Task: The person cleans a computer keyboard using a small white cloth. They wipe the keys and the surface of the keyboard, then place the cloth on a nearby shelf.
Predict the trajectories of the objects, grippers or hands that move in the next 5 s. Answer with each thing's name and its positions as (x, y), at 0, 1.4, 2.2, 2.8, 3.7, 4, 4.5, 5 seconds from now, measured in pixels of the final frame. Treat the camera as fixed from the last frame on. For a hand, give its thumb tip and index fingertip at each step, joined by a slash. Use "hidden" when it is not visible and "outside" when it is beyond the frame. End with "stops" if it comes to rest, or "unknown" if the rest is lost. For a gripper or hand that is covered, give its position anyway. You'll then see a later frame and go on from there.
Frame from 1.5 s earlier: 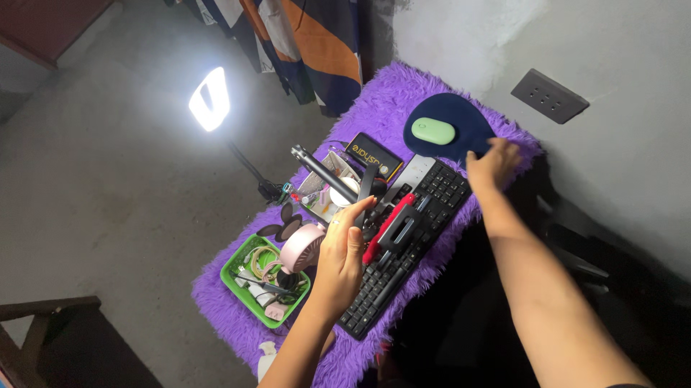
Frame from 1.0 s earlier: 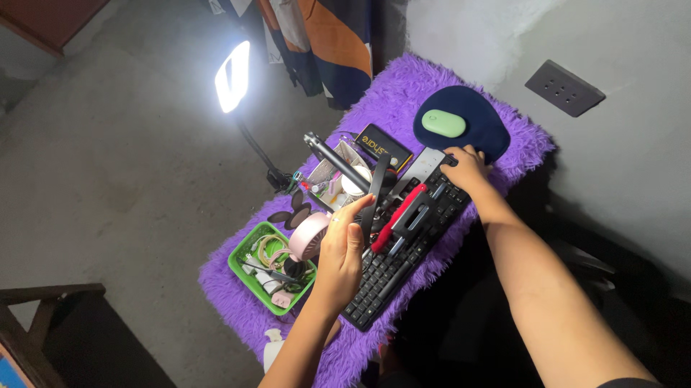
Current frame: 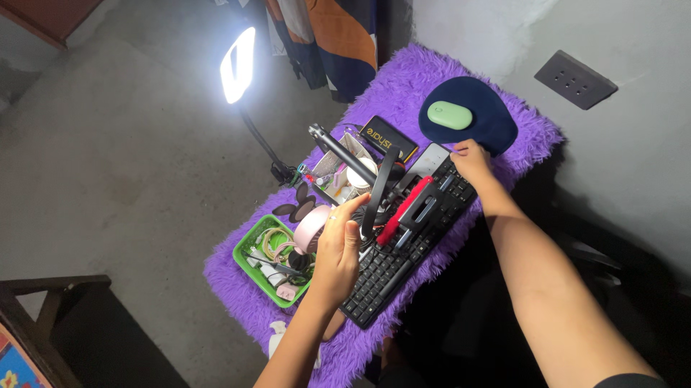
white toilet paper roll: (276, 345) (244, 379) (274, 370) (285, 351) stops
small white tissue wad: (278, 327) (238, 349) outside outside outside hidden hidden hidden
left hand: (353, 218)/(364, 196) (241, 340)/(244, 332) (232, 350)/(233, 341) outside outside outside outside (241, 342)/(249, 330)
right hand: (453, 155)/(458, 149) (280, 366)/(294, 355) (287, 382)/(299, 371) outside outside outside outside (282, 378)/(286, 372)

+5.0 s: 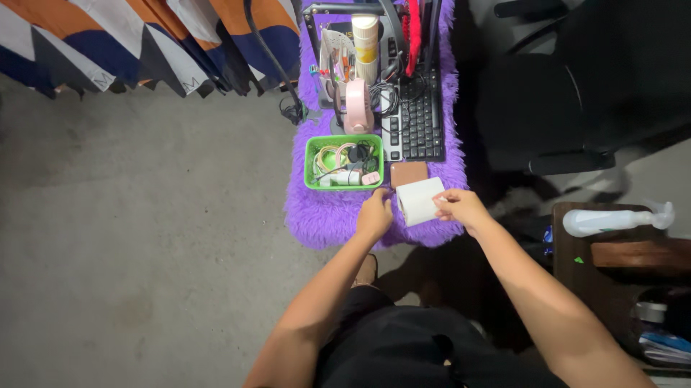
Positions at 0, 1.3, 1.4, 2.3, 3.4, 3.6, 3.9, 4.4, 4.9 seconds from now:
white toilet paper roll: (421, 202) (409, 192) (409, 184) (403, 187) (403, 187) (403, 187) (412, 187) (507, 198) (509, 212)
small brown wallet: (409, 174) (374, 192) (369, 189) (381, 167) (380, 175) (377, 184) (379, 187) (425, 179) (426, 181)
small white tissue wad: hidden hidden hidden (386, 191) (452, 174) (452, 195) hidden hidden hidden
left hand: (389, 201)/(386, 193) (365, 181)/(375, 183) (349, 178)/(359, 178) (348, 165)/(355, 172) (346, 169)/(352, 175) (349, 175)/(358, 178) (364, 177)/(371, 176) (432, 188)/(444, 185) (424, 212)/(423, 193)
right hand: (438, 201)/(435, 199) (423, 189)/(422, 191) (418, 182)/(418, 183) (368, 182)/(364, 174) (457, 171)/(451, 161) (448, 184)/(442, 186) (430, 196)/(435, 198) (506, 212)/(508, 216) (498, 220)/(501, 220)

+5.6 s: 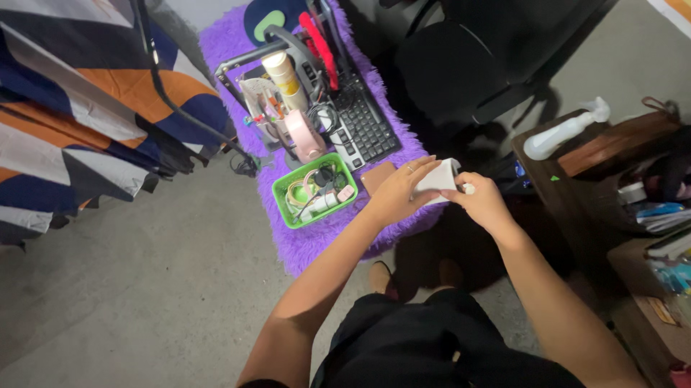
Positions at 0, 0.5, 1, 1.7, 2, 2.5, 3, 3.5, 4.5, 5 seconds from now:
white toilet paper roll: (438, 181) (476, 240) outside outside (563, 342) (538, 293) (538, 294) (599, 322) (623, 351) (623, 351)
small white tissue wad: (469, 189) (509, 248) (557, 317) (575, 383) hidden hidden hidden hidden (599, 323) hidden
left hand: (437, 196)/(438, 163) (441, 220)/(441, 188) (486, 287)/(494, 265) (516, 325)/(507, 293) (504, 287)/(497, 267) (513, 273)/(509, 256) (519, 270)/(517, 255) (514, 269)/(517, 262) (503, 264)/(503, 258) (542, 296)/(537, 265)
right hand: (443, 194)/(451, 190) (470, 218)/(468, 213) (555, 290)/(539, 293) (570, 350)/(549, 338) (531, 304)/(531, 292) (532, 282)/(541, 271) (535, 278)/(550, 272) (602, 313)/(621, 319) (597, 309)/(613, 315) (507, 294)/(512, 285)

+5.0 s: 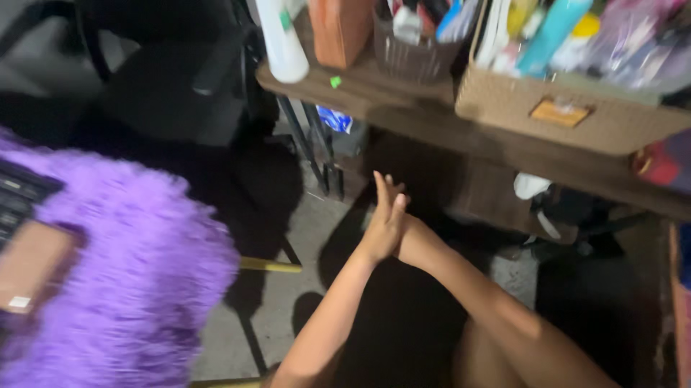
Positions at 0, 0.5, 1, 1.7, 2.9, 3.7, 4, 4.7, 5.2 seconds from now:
white spray bottle: (281, 38) (281, 38) (281, 38) (281, 38) (281, 38) (281, 38) (281, 38) outside outside
left hand: (403, 197)/(376, 171) (291, 78)/(348, 86) outside/(215, 11) (173, 55)/(218, 62) (162, 77)/(210, 82) outside outside outside (13, 109)/(27, 94)
right hand: (379, 232)/(375, 217) (342, 151)/(308, 64) (345, 60)/(330, 72) (338, 79)/(344, 76) (237, 70)/(241, 68) outside outside outside outside

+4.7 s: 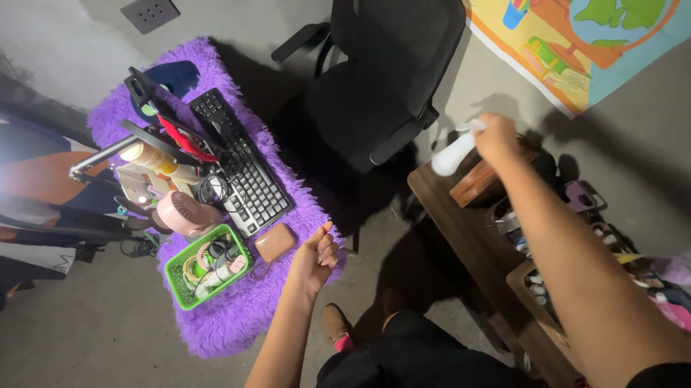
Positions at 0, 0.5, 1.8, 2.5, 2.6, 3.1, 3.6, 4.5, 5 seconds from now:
small brown wallet: (274, 242) (274, 242) (244, 262) (231, 254) (236, 252) (235, 229) stops
small white tissue wad: hidden hidden (232, 335) (215, 308) (221, 299) (248, 261) (270, 231) (254, 229) (238, 212)
white spray bottle: (457, 151) (485, 145) (466, 143) (466, 143) (466, 143) (466, 143) hidden hidden hidden
left hand: (320, 228)/(328, 226) (321, 236)/(328, 233) (221, 315)/(226, 301) (204, 284)/(216, 272) (213, 269)/(224, 260) (257, 220)/(259, 224) (259, 217)/(260, 223) (241, 215)/(246, 220) (247, 212)/(245, 205)
right hand: (474, 131)/(477, 125) (499, 127)/(499, 116) (280, 259)/(263, 239) (267, 255)/(253, 229) (267, 234)/(261, 214) (275, 177)/(276, 177) (266, 174)/(271, 175) (271, 176)/(275, 172) (227, 214)/(213, 205)

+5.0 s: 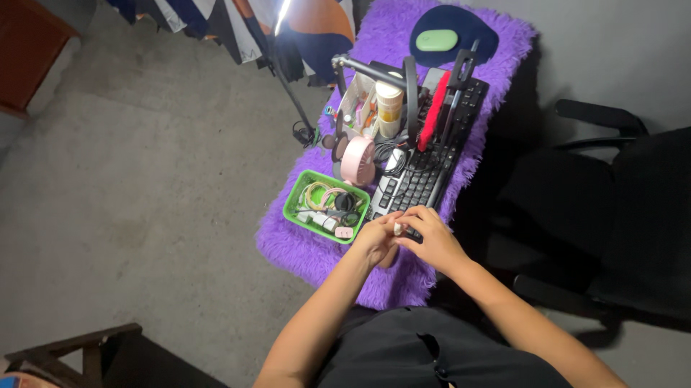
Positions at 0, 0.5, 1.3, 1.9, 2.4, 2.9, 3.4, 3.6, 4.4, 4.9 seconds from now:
small white tissue wad: (398, 228) (405, 216) (442, 189) (433, 183) (430, 192) (423, 202) (440, 180) (431, 192) (466, 142) (456, 163)
left hand: (398, 224)/(402, 213) (384, 222)/(389, 214) (380, 221)/(374, 218) (390, 237)/(367, 222) (388, 237)/(362, 225) (387, 240)/(370, 230) (386, 240)/(374, 232) (388, 238)/(373, 229) (390, 238)/(379, 233) (388, 239)/(374, 230)
right hand: (398, 242)/(399, 223) (408, 215)/(404, 210) (443, 188)/(440, 181) (431, 182)/(429, 180) (432, 194)/(429, 192) (426, 203)/(423, 204) (440, 180)/(439, 177) (431, 193)/(430, 192) (465, 140)/(468, 136) (457, 165)/(459, 161)

